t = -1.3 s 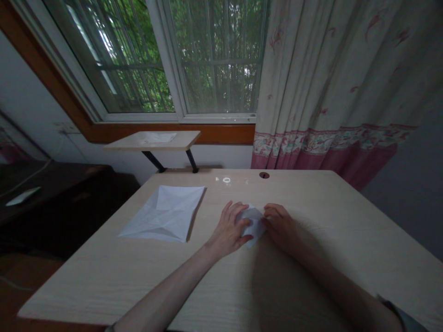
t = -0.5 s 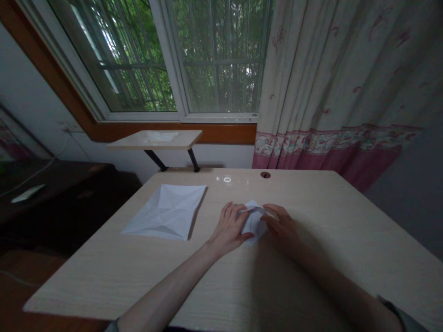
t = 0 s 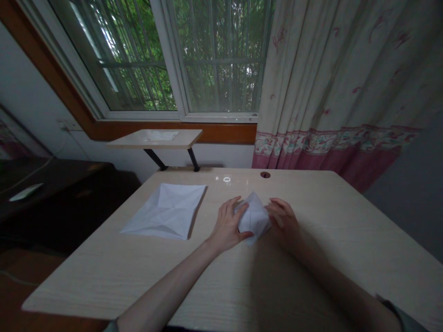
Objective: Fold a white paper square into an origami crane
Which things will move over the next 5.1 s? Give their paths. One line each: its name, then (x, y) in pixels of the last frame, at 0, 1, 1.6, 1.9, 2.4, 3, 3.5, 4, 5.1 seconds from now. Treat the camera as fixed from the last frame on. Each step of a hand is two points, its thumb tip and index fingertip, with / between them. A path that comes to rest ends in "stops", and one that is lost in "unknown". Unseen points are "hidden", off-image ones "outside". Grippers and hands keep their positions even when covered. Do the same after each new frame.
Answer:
left hand: (250, 235)/(249, 205) (251, 235)/(248, 203) (252, 232)/(248, 204) (252, 228)/(248, 204) (240, 211)/(240, 203) (233, 207)/(236, 209) (240, 210)/(241, 212) (241, 208)/(234, 214) (223, 201)/(228, 206)
right hand: (272, 215)/(266, 208) (265, 216)/(262, 213) (261, 221)/(255, 212) (260, 222)/(253, 214) (260, 222)/(256, 209) stops

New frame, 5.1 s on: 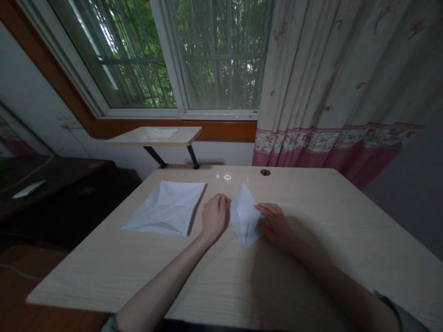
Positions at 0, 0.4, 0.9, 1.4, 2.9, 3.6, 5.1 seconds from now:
folded white origami paper: (246, 216) (248, 214) (248, 217) (249, 221) (252, 227) stops
left hand: (223, 198)/(228, 203) (232, 205)/(235, 207) (241, 212)/(240, 206) (241, 215)/(241, 207) (244, 217)/(248, 217) (245, 222)/(249, 218) (257, 250)/(250, 219)
right hand: (261, 221)/(253, 207) (261, 219)/(255, 205) (261, 221)/(254, 207) (261, 220)/(256, 202) (261, 219)/(254, 218) stops

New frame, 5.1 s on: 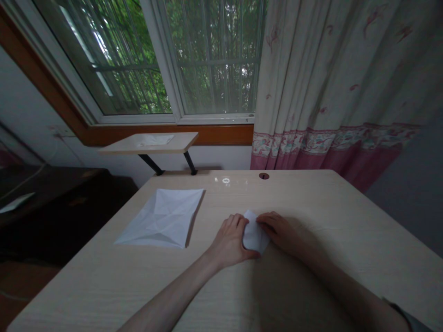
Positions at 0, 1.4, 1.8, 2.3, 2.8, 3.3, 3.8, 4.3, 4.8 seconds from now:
folded white origami paper: (255, 234) (253, 239) (252, 236) (253, 238) (253, 240) (254, 238) (256, 237) (249, 226) (250, 227)
left hand: (259, 259)/(251, 226) (240, 224)/(246, 219) (239, 226)/(244, 222) (243, 230)/(248, 226) (249, 239)/(252, 237) (259, 264)/(253, 241) (252, 258)/(257, 246) (237, 236)/(248, 231) (247, 234)/(248, 232)
right hand: (264, 224)/(256, 224) (265, 225)/(258, 223) (268, 227)/(260, 214) (265, 228)/(251, 221) (261, 234)/(249, 222) (262, 233)/(250, 220) (266, 231)/(252, 222) (267, 230)/(254, 223) (264, 235)/(255, 227)

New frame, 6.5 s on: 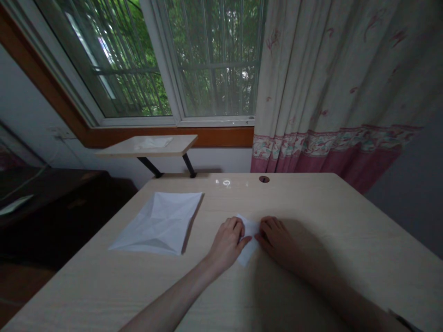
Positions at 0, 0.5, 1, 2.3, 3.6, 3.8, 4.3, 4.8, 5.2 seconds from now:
left hand: (250, 237)/(245, 237) (249, 239)/(246, 235) (246, 241)/(246, 236) (249, 241)/(247, 237) (249, 240)/(249, 235) (252, 246)/(248, 234) (248, 244)/(248, 232) (244, 243)/(249, 237) (243, 241)/(252, 242)
right hand: (262, 233)/(261, 235) (266, 231)/(262, 232) (267, 231)/(262, 233) (261, 237)/(252, 229) (263, 237)/(252, 229) (265, 236)/(253, 231) (264, 234)/(255, 235) (265, 237)/(254, 234) (269, 237)/(253, 231)

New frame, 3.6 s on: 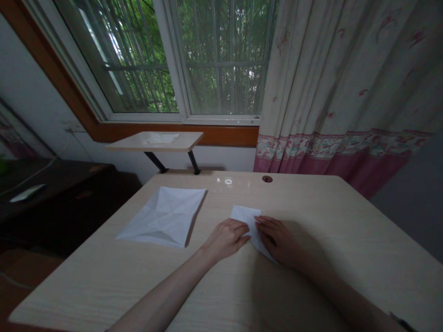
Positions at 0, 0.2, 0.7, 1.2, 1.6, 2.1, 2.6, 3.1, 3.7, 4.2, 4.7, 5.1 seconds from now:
left hand: (250, 237)/(250, 233) (253, 243)/(249, 232) (250, 242)/(249, 230) (245, 240)/(251, 234) (244, 238)/(253, 239) (240, 232)/(251, 235) (252, 240)/(250, 235) (250, 237)/(252, 237) (249, 239)/(253, 231) (252, 238)/(252, 230) (249, 240)/(252, 232) (250, 242)/(253, 233)
right hand: (264, 235)/(254, 227) (266, 234)/(254, 229) (265, 233)/(257, 233) (266, 235)/(255, 232) (270, 236)/(255, 229) (267, 239)/(254, 230) (262, 238)/(255, 231) (263, 233)/(261, 236) (262, 233)/(260, 235) (263, 232)/(260, 233) stops

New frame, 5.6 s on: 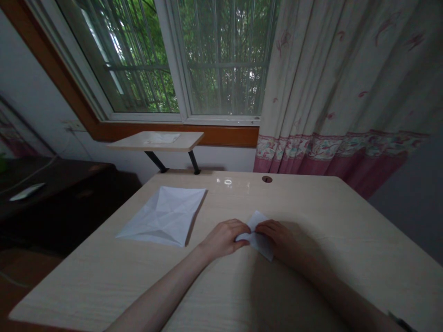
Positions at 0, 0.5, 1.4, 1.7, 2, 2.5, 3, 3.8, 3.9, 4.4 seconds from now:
folded white origami paper: (257, 234) (257, 234) (257, 234) (256, 232) (257, 229) (261, 222) (258, 223) (251, 224) stops
left hand: (251, 244)/(253, 236) (251, 241)/(252, 238) (245, 245)/(253, 231) (244, 238)/(253, 235) (246, 233)/(252, 231) (245, 227)/(253, 225) (248, 228)/(251, 222) (239, 225)/(242, 218) (240, 227)/(243, 220) (244, 230)/(249, 225)
right hand: (270, 238)/(256, 234) (269, 240)/(253, 234) (264, 233)/(257, 232) (264, 233)/(255, 234) (264, 235)/(256, 230) (278, 230)/(272, 214) (272, 229)/(262, 217) (265, 231)/(253, 222) stops

